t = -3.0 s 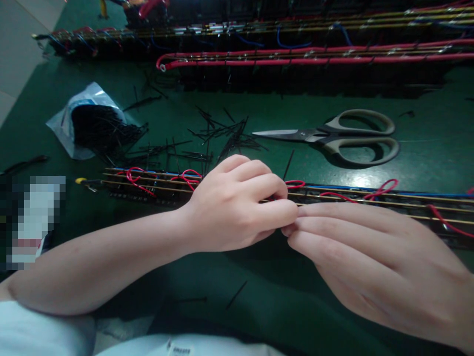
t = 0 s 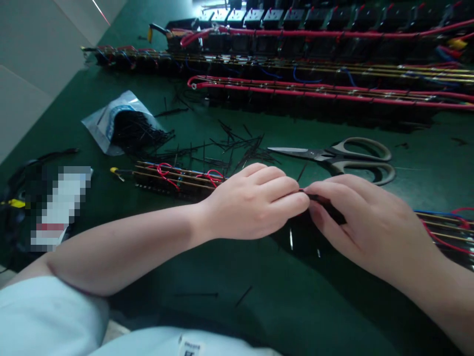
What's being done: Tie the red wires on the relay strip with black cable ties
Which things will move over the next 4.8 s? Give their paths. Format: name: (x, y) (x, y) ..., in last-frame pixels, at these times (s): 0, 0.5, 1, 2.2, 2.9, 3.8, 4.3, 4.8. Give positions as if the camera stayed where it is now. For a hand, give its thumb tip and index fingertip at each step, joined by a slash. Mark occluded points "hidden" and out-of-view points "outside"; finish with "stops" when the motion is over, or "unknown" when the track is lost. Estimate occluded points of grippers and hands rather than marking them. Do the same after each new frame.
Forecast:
scissors with grey-black handles: (326, 156) (326, 156) (332, 156) (388, 195) (341, 211) (324, 208) (326, 209) (334, 205)
relay strip with red wire loops: (310, 201) (298, 223) stops
black cable tie: (289, 235) (287, 251) stops
black cable tie tail: (301, 173) (301, 173) (301, 173) (290, 197) (292, 197) (291, 197) (292, 194) (287, 185)
right hand: (309, 202)/(303, 194) (327, 164)/(363, 173) (337, 165)/(370, 163) (378, 232)/(401, 205) (338, 247)/(360, 219) (320, 237)/(346, 218) (322, 239)/(347, 218) (332, 227)/(355, 213)

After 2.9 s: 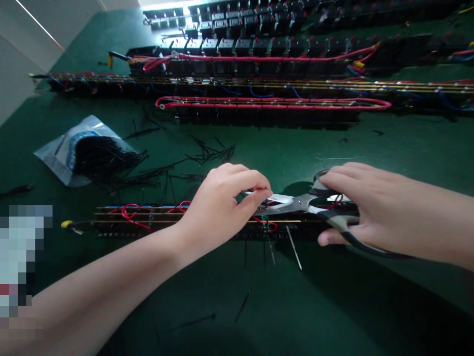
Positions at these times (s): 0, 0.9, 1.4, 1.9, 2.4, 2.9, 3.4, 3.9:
scissors with grey-black handles: (307, 203) (294, 203) (296, 203) (301, 199) (299, 201) (296, 203) (269, 203) (259, 201)
black cable tie tail: (267, 198) (266, 198) (266, 196) (260, 188) (231, 171) hidden hidden hidden
left hand: (262, 188)/(268, 196) (265, 190)/(270, 195) (263, 186)/(263, 194) (258, 175)/(256, 182) (239, 165)/(229, 178) (241, 192)/(224, 200) stops
right hand: (312, 236)/(325, 206) (298, 229)/(314, 208) (300, 231)/(315, 208) (304, 219)/(320, 202) unknown

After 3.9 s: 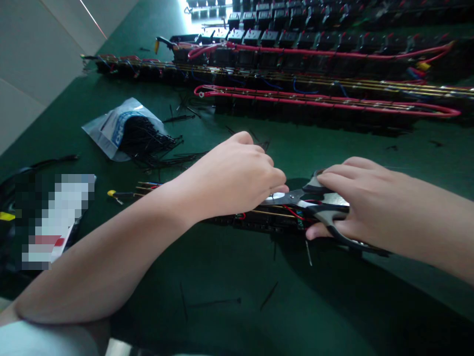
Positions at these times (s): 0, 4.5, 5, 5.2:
left hand: (285, 186)/(264, 193) (284, 238)/(274, 256) (260, 157)/(250, 165) (247, 153)/(242, 154)

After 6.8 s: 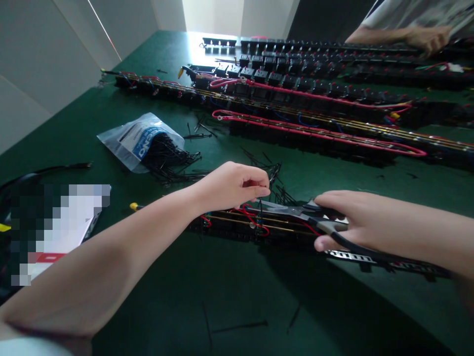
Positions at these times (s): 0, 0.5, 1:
scissors with grey-black handles: (305, 214) (293, 213) (284, 220)
right hand: (309, 237)/(316, 227) (280, 236)/(307, 226) (284, 247)/(315, 245)

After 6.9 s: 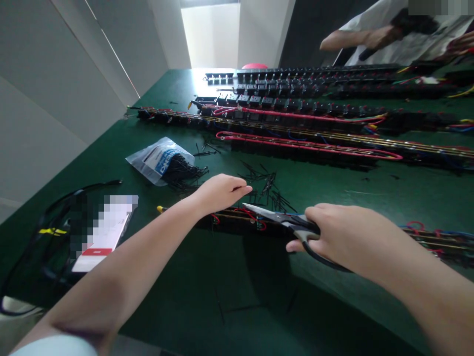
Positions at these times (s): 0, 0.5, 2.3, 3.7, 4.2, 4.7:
scissors with grey-black handles: (285, 220) (280, 218) (311, 229) hidden hidden (279, 228)
relay strip with red wire loops: (285, 227) (285, 227) (298, 229) (279, 227) stops
left hand: (252, 187)/(235, 196) (248, 189)/(232, 197) (247, 221)/(248, 212) (246, 195)/(242, 201) (246, 195)/(242, 200) (250, 195)/(246, 202)
right hand: (290, 238)/(314, 234) (295, 231)/(306, 231) (312, 243)/(336, 248) unknown

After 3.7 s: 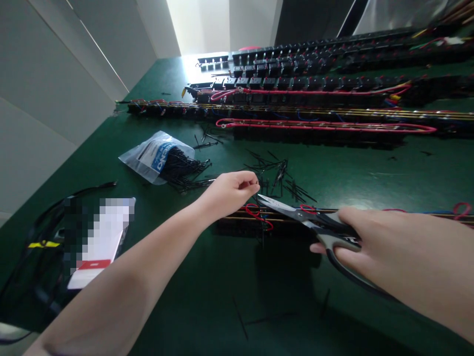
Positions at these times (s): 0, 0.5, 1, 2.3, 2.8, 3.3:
scissors with grey-black handles: hidden hidden (299, 224) hidden (278, 214) (276, 210)
black cable tie tail: (257, 196) (258, 196) (260, 197) (248, 188) hidden hidden
left hand: (257, 188)/(253, 195) (257, 188)/(253, 195) (264, 188)/(259, 196) (250, 180)/(249, 181) (250, 177)/(254, 177) (250, 177)/(254, 178)

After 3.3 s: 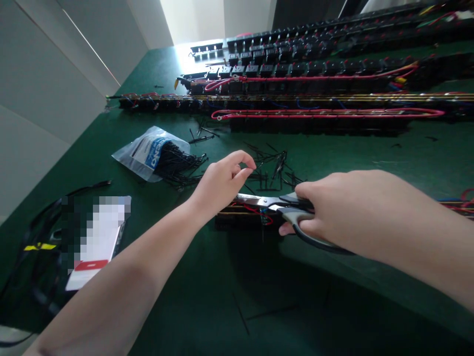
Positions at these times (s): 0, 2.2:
scissors with grey-black handles: (276, 204) (322, 259)
relay strip with red wire loops: (281, 217) (332, 219)
left hand: (248, 170)/(252, 171) (267, 210)/(260, 215)
right hand: (296, 219)/(313, 219) (323, 280)/(350, 288)

